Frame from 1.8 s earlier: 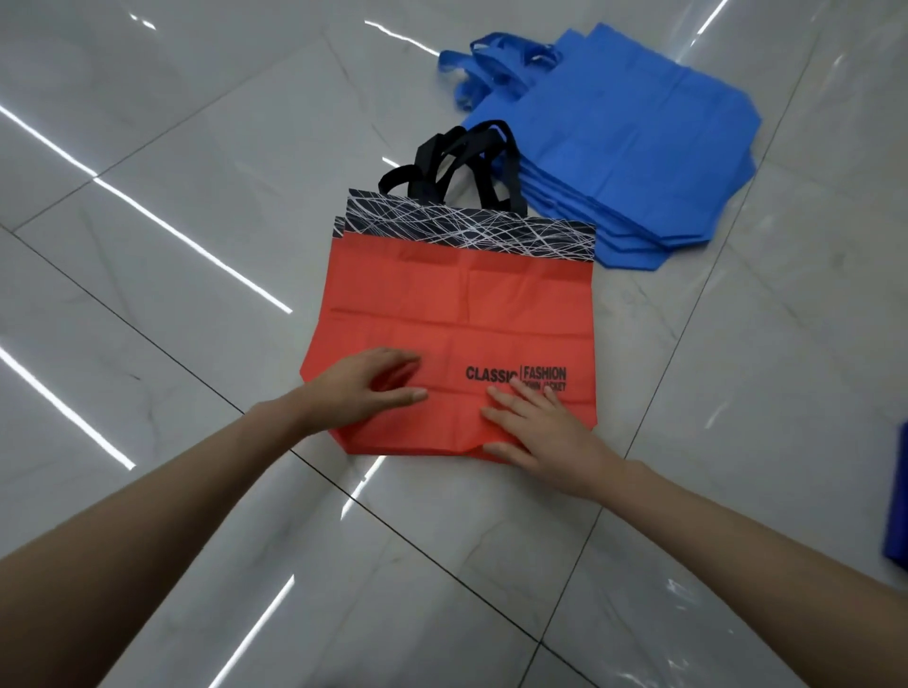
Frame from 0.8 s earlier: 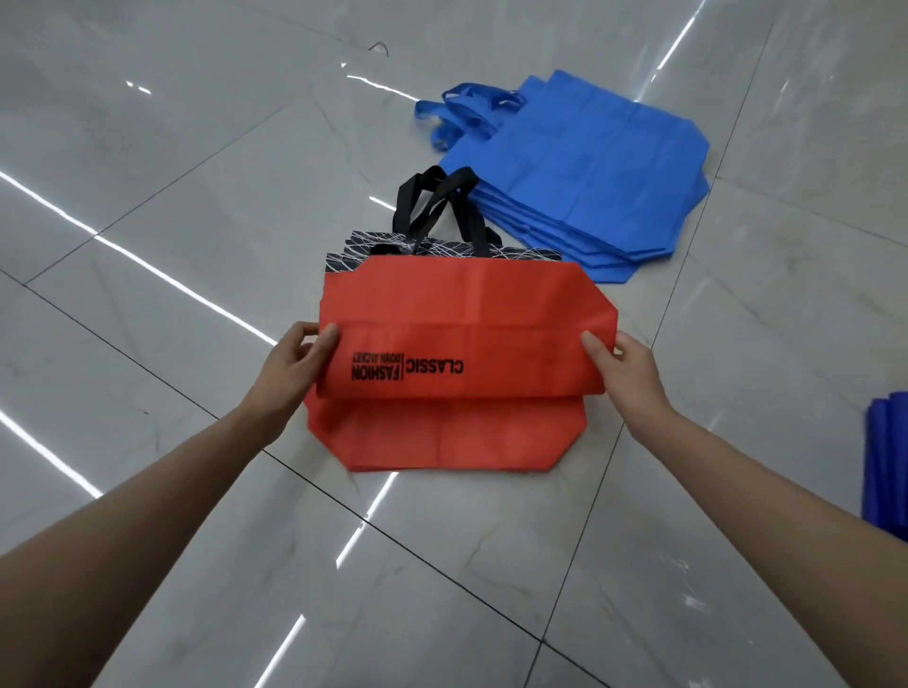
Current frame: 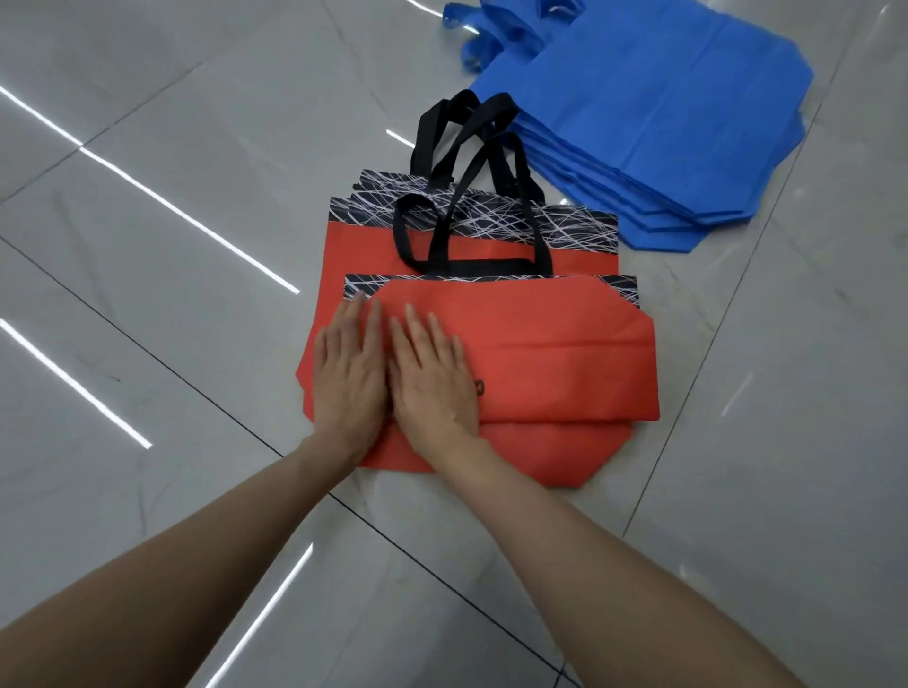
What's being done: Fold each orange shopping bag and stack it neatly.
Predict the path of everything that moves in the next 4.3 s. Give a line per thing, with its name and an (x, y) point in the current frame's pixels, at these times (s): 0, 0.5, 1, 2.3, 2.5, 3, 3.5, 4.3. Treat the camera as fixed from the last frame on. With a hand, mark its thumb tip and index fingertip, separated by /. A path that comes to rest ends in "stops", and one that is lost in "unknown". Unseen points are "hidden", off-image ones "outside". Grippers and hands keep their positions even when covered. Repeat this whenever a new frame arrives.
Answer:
orange shopping bag with black handles: (499, 349) (496, 349) (492, 348) (543, 389) (541, 393) (548, 390) (528, 400) (631, 341)
left hand: (379, 351)/(368, 311) (404, 352)/(382, 309) (404, 353)/(380, 314) (466, 395)/(449, 341) (451, 378)/(436, 344) (526, 418)/(521, 356) (463, 388)/(476, 360) (577, 328)/(554, 297)
right hand: (392, 370)/(393, 344) (505, 364)/(503, 324) (587, 322)/(601, 281) (598, 459)/(570, 430) (580, 491)/(563, 443) (515, 486)/(522, 433) (535, 474)/(538, 438) (637, 418)/(645, 411)

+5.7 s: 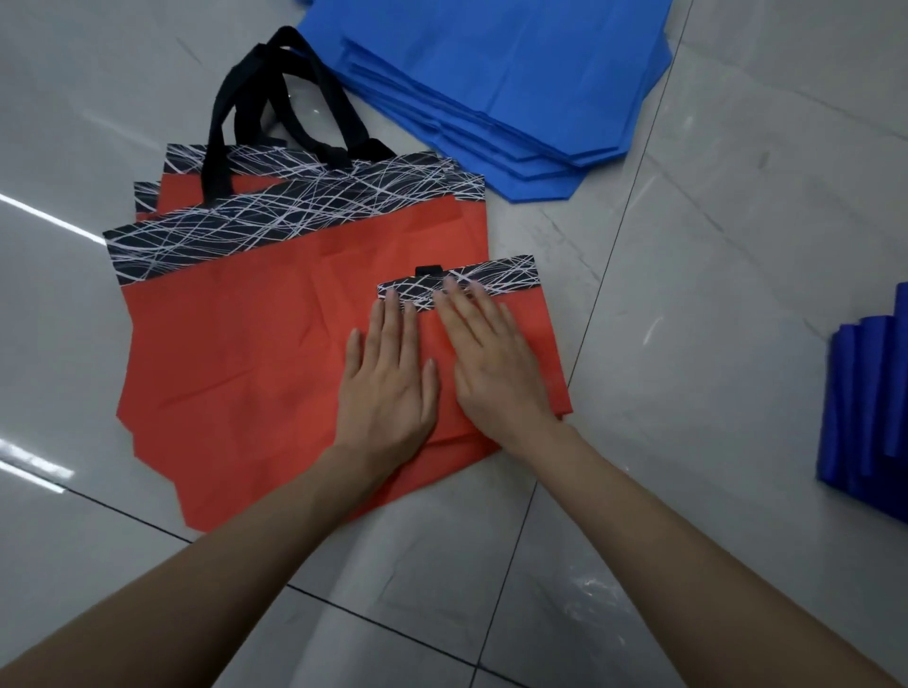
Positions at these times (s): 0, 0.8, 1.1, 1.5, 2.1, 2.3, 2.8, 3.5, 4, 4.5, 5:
orange shopping bag with black handles: (471, 352) (465, 351) (462, 360) (566, 393) (788, 582) (886, 607) outside outside stops
orange shopping bag with black handles: (291, 348) (291, 348) (291, 348) (291, 348) (291, 348) (291, 348) (291, 348) (325, 360) (381, 352) (557, 371) (617, 390)
left hand: (426, 358)/(403, 307) (449, 362)/(400, 306) (444, 358)/(407, 311) (559, 395)/(548, 339) (809, 595)/(826, 534) (874, 611)/(884, 560) (846, 608)/(873, 606) (531, 408)/(526, 373) (475, 449)/(465, 370) (455, 499)/(470, 399) (489, 461)/(471, 412)
right hand: (454, 346)/(437, 294) (502, 378)/(526, 333) (532, 384)/(547, 342) (651, 446)/(664, 401) (907, 683)/outside (860, 646)/(884, 628) (882, 627)/outside (600, 450)/(591, 404) (480, 499)/(493, 430) (620, 518)/(608, 432) (720, 490)/(711, 471)

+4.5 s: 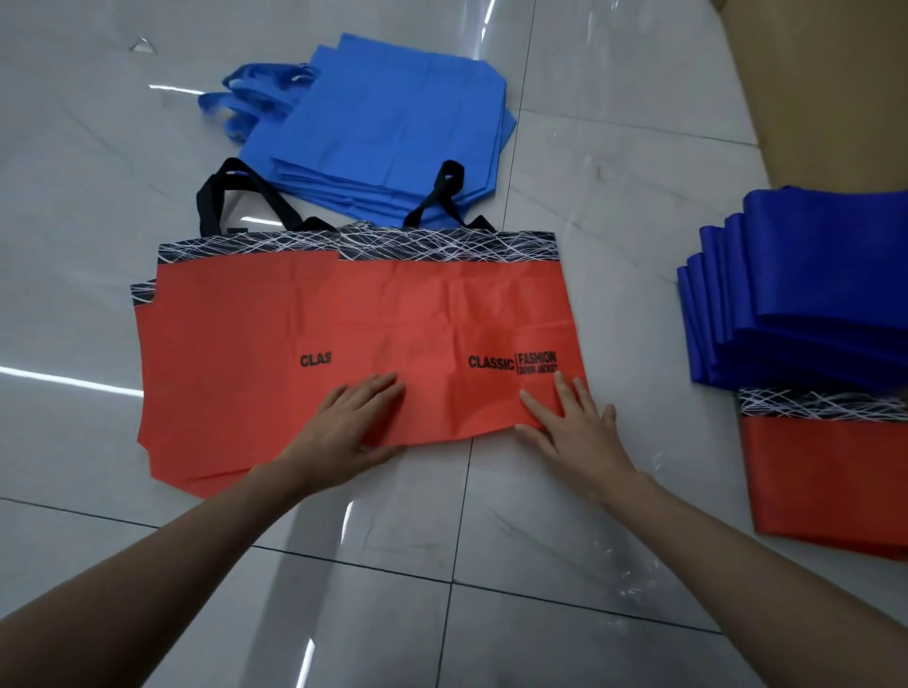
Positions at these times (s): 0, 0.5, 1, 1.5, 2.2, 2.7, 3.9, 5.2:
orange shopping bag with black handles: (457, 338) (479, 326) (505, 336) (483, 370) (488, 374) (472, 377) stops
left hand: (403, 448)/(405, 379) (398, 385)/(390, 368) (384, 326)/(364, 347) (381, 349)/(349, 356) (459, 362)/(455, 335) (434, 361)/(427, 327) (427, 349)/(416, 326) (408, 361)/(405, 331)
right hand: (519, 423)/(522, 384) (593, 392)/(585, 381) (633, 344)/(619, 341) (595, 368)/(617, 383) (497, 355)/(504, 316) (505, 358)/(509, 325) (509, 268)/(510, 268) (450, 426)/(484, 391)

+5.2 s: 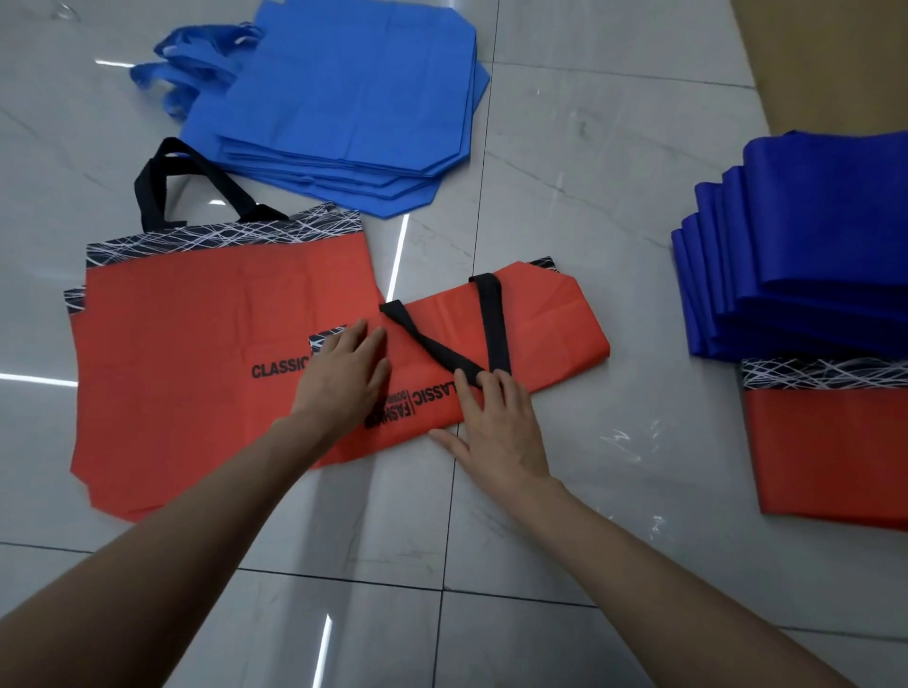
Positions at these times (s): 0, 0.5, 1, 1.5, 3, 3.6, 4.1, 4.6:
orange shopping bag with black handles: (457, 362) (452, 360) (504, 309) (522, 311) (492, 339) (490, 337) (527, 350) (763, 428)
left hand: (382, 355)/(379, 322) (328, 368)/(357, 337) (425, 326)/(428, 298) (479, 302)/(440, 299) (486, 363)/(462, 320) (480, 353)/(461, 330) (506, 372)/(475, 315) (729, 446)/(705, 363)
right hand: (432, 424)/(468, 381) (458, 424)/(466, 407) (538, 361)/(512, 374) (567, 362)/(578, 360) (513, 325)/(516, 283) (503, 367)/(500, 337) (584, 364)/(629, 335) (824, 472)/(855, 471)

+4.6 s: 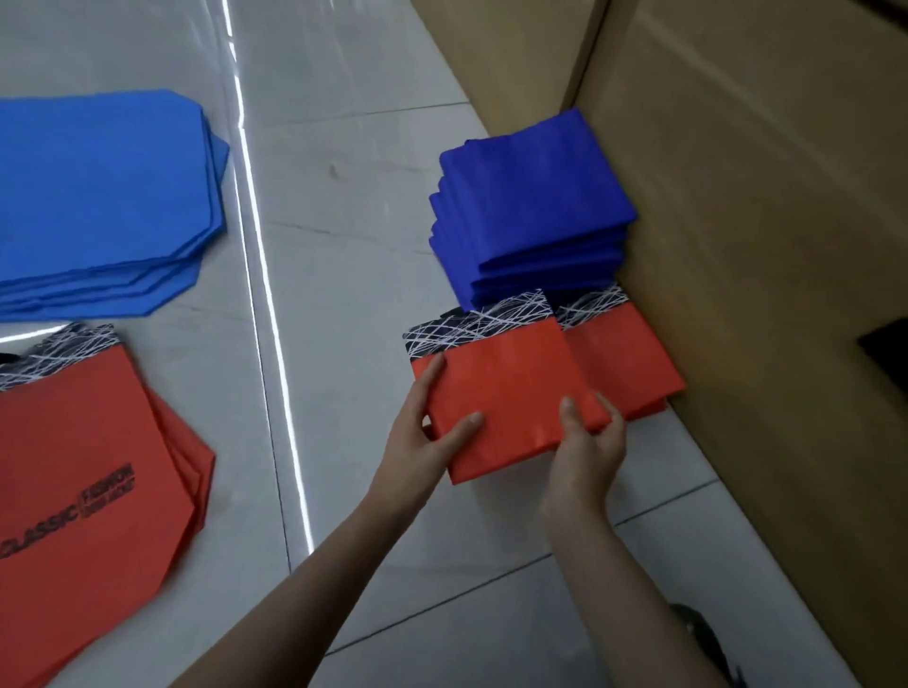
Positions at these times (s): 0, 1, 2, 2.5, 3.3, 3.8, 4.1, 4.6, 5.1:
orange shopping bag with black handles: (504, 386) (580, 363) stops
orange shopping bag with black handles: (78, 496) hidden outside (60, 503) (266, 436) (235, 425) (203, 383) (235, 385) (234, 402)
left hand: (482, 412)/(445, 350) (583, 386)/(539, 331) (162, 483)/(153, 460) (124, 577)/(95, 507) (216, 633)/(201, 545) (132, 593)/(160, 548) (54, 493)/(66, 498) (57, 453)/(51, 492) (144, 425)/(119, 401)
right hand: (566, 398)/(588, 387) (589, 377)/(597, 344) (245, 440)/(228, 429) (183, 562)/(168, 487) (341, 571)/(329, 519) (344, 438)/(343, 430) (333, 381)/(319, 371) (329, 315)/(341, 334) (339, 332)/(361, 324)

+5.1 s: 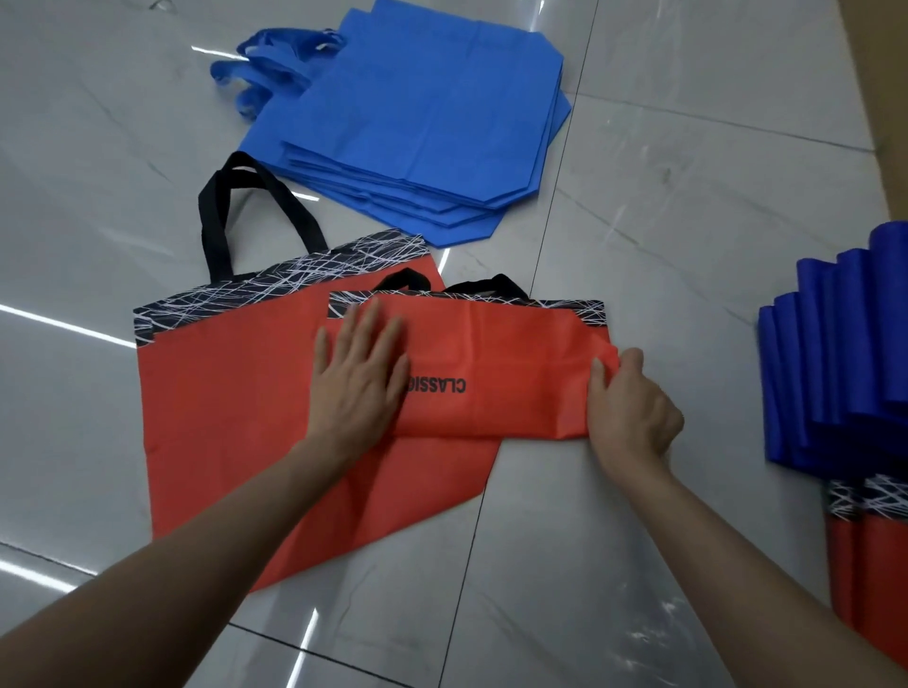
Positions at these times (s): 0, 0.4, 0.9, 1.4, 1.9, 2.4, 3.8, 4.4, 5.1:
orange shopping bag with black handles: (465, 369) (478, 368) (469, 370) (507, 482) (498, 494) (505, 478) (496, 456) (489, 444) (482, 432)
left hand: (402, 358)/(390, 321) (400, 366)/(395, 327) (405, 365)/(398, 326) (445, 443)/(434, 405) (448, 452)/(436, 409) (422, 462)/(413, 390) (466, 464)/(429, 409) (463, 444)/(426, 397) (332, 471)/(400, 433)
right hand: (606, 362)/(631, 365) (407, 358)/(406, 317) (512, 351)/(524, 309) (598, 423)/(621, 419) (526, 384)/(534, 362) (559, 510)/(524, 480) (509, 440)/(500, 395) (471, 566)/(484, 487) (490, 494)/(503, 480)

